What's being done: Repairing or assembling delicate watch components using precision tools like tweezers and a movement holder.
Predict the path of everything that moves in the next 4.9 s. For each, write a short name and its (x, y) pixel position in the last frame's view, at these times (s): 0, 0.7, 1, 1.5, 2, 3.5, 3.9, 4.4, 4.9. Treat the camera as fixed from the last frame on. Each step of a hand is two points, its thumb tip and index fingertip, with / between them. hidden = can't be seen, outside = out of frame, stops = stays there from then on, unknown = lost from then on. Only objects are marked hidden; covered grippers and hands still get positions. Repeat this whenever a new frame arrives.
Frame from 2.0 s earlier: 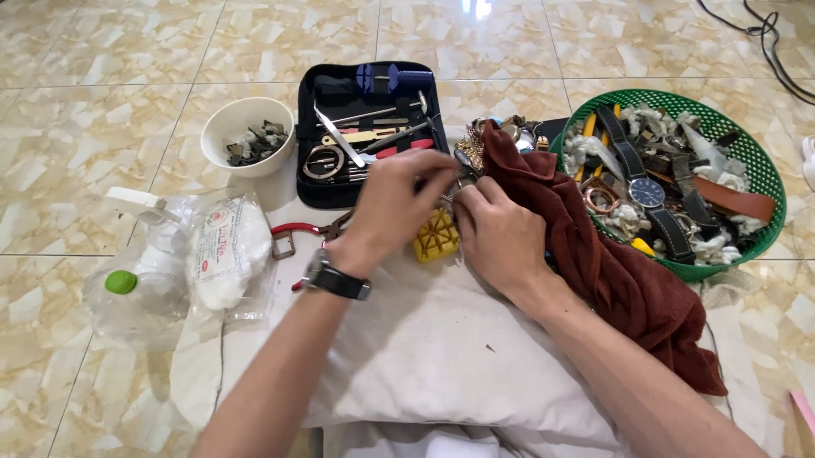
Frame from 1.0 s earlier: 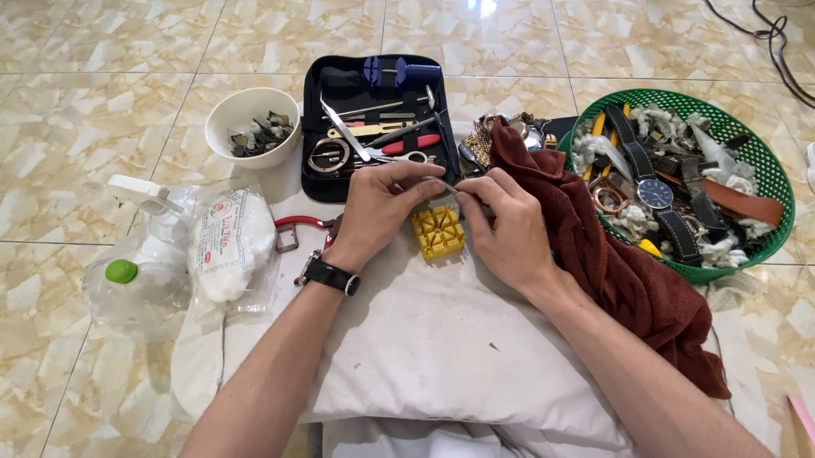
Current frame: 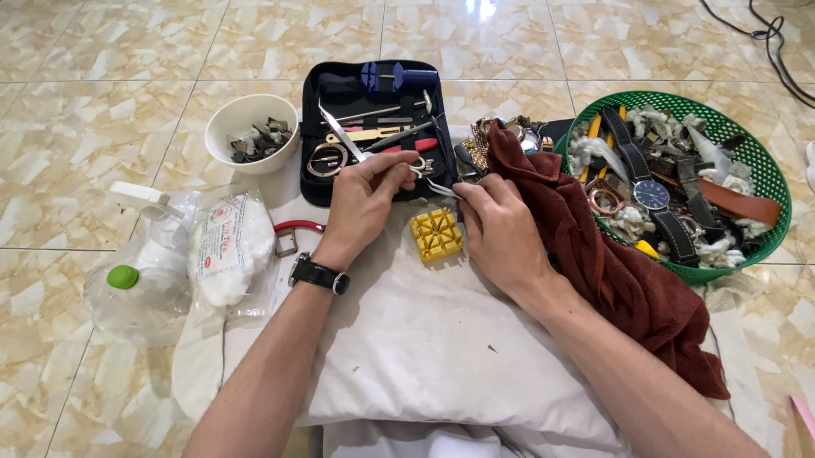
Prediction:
curved metal tweezers: (442, 190) (440, 192) (441, 193) (441, 193) (441, 194) (460, 205) (456, 204) (461, 205) (437, 195)
left hand: (408, 167)/(419, 158) (421, 179)/(416, 173) (405, 163)/(416, 165) (404, 159)/(417, 166) (421, 182)/(420, 169) (483, 180)/(482, 176) (470, 188)/(473, 179) (466, 176)/(474, 173) (353, 171)/(342, 166)
right hand: (465, 204)/(452, 188) (460, 204)/(449, 191) (458, 206)/(449, 192) (457, 206)/(448, 190) (459, 209)/(448, 195) (474, 197)/(488, 168) (466, 199)/(481, 192) (479, 199)/(488, 189) (442, 254)/(436, 209)

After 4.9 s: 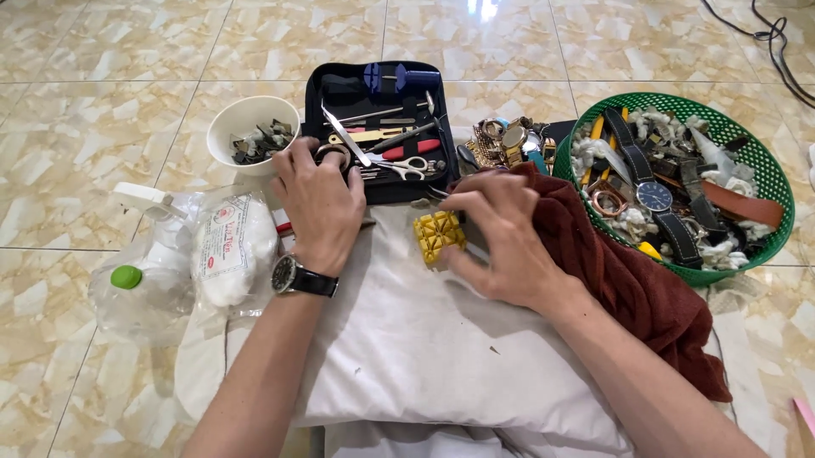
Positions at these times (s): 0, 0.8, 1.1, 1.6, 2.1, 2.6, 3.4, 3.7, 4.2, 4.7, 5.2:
curved metal tweezers: (439, 193) (467, 204) (452, 189) (452, 185) (461, 176) (453, 164) (446, 161) stops
rose-gold round watch case: (331, 156) (425, 203) (425, 211) stops
yellow plastic watch holder block: (438, 237) (433, 219) stops
left hand: (356, 170)/(345, 165) (434, 222)/(428, 215) (444, 254)/(431, 175) (452, 240)/(440, 171) (450, 248)/(438, 172) (449, 245)/(433, 168) (448, 238)/(426, 194) (445, 237)/(432, 189) stops
right hand: (444, 252)/(439, 207) (464, 233)/(456, 190) (472, 201)/(474, 191) (470, 191)/(468, 190) (475, 191)/(471, 184) (463, 208)/(453, 200) (457, 201)/(446, 190) (453, 207)/(439, 198) (450, 216)/(433, 207) (453, 222)/(438, 215) (455, 209)/(436, 206)

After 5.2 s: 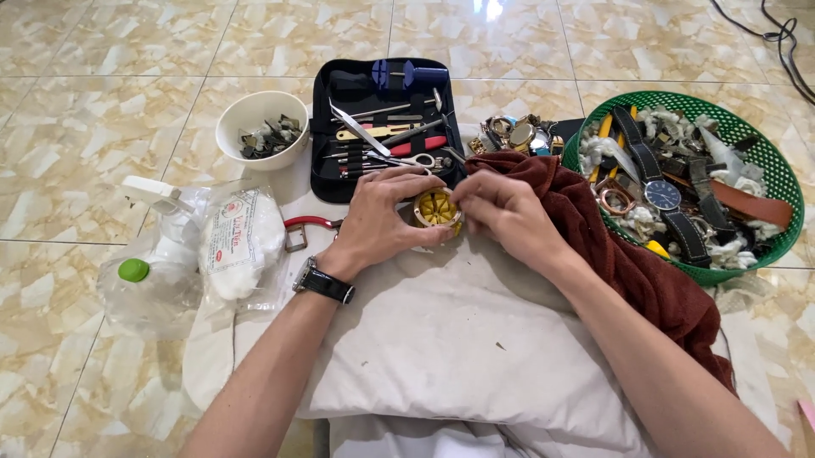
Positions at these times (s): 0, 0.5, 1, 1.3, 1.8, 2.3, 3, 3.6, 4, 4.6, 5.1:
right hand: (464, 204)/(445, 200) (464, 198)/(448, 196) (465, 209)/(447, 207) (462, 213)/(448, 212) (466, 206)/(448, 202) (469, 199)/(457, 185) (457, 211)/(446, 208) (457, 211)/(444, 208) (460, 209)/(447, 205) (463, 203)/(450, 200) (457, 219)/(445, 217)

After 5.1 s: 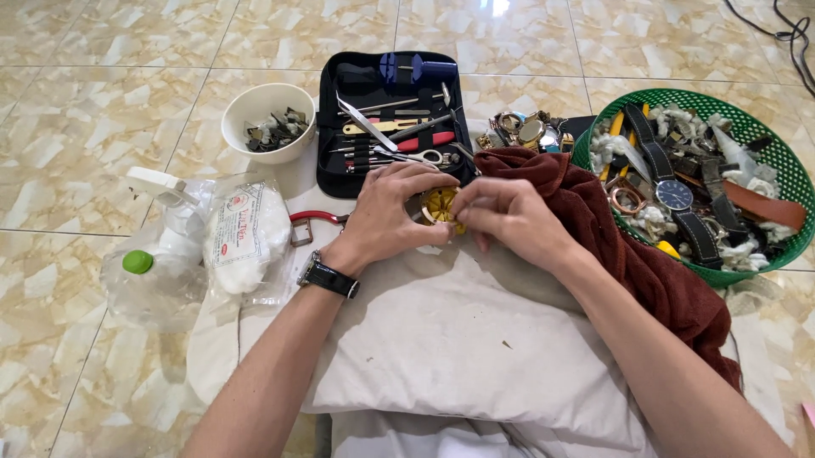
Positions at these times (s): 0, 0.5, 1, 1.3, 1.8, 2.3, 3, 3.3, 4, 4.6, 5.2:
dark red-brown towel: (637, 275) (637, 275) (637, 275) (637, 275) (637, 275) (637, 275) (637, 271) (651, 280) (674, 305) (681, 311) (695, 316)
left hand: (455, 234)/(455, 181) (453, 237)/(455, 179) (467, 244)/(449, 187) (466, 233)/(450, 187) (454, 233)/(453, 182) (449, 233)/(453, 163) (546, 180)/(545, 152) (579, 202)/(572, 189) (609, 248)/(638, 198) (638, 287)/(671, 243) (659, 310)/(654, 297)
right hand: (462, 217)/(449, 214) (469, 200)/(455, 194) (470, 191)/(458, 185) (470, 206)/(456, 201) (471, 200)/(457, 195) (466, 206)/(450, 199) (477, 200)/(470, 204) (464, 202)/(457, 202) (461, 199)/(460, 187) stops

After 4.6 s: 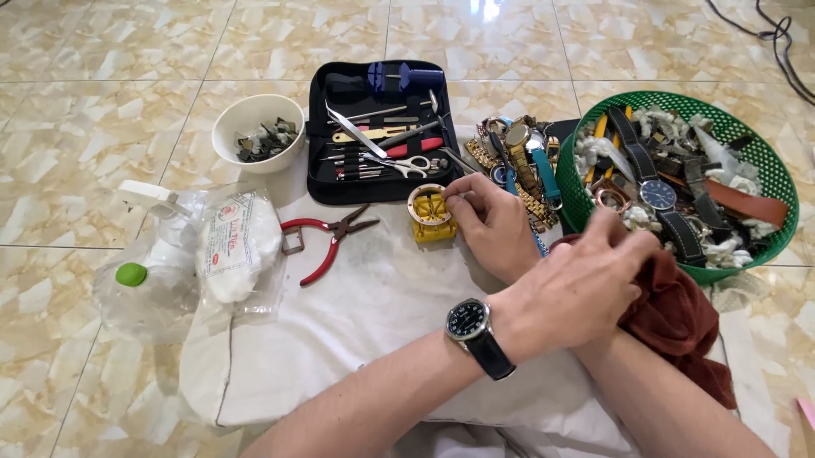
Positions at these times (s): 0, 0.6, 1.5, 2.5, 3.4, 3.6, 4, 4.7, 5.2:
left hand: (624, 286)/(655, 242) (644, 308)/(639, 297) (575, 254)/(572, 254) (523, 191)/(530, 176) (432, 222)/(433, 162) (437, 225)/(438, 172) (444, 229)/(437, 178) (449, 226)/(423, 183) (449, 228)/(423, 185)

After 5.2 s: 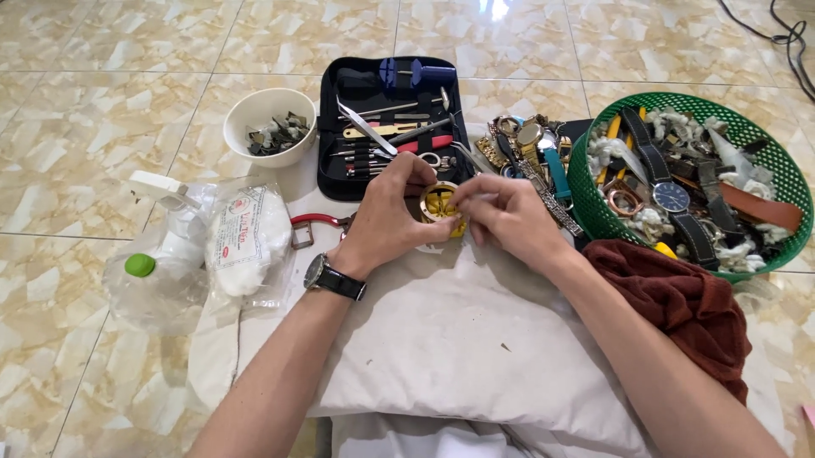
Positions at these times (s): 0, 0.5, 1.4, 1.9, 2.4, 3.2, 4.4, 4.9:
left hand: (458, 225)/(432, 181) (458, 227)/(434, 182) (457, 233)/(450, 171) (462, 233)/(452, 173) (463, 237)/(441, 187) stops
right hand: (467, 206)/(451, 206) (469, 203)/(453, 200) (469, 201)/(465, 199) (469, 198)/(464, 196) (463, 200)/(466, 209) (467, 202)/(469, 218) stops

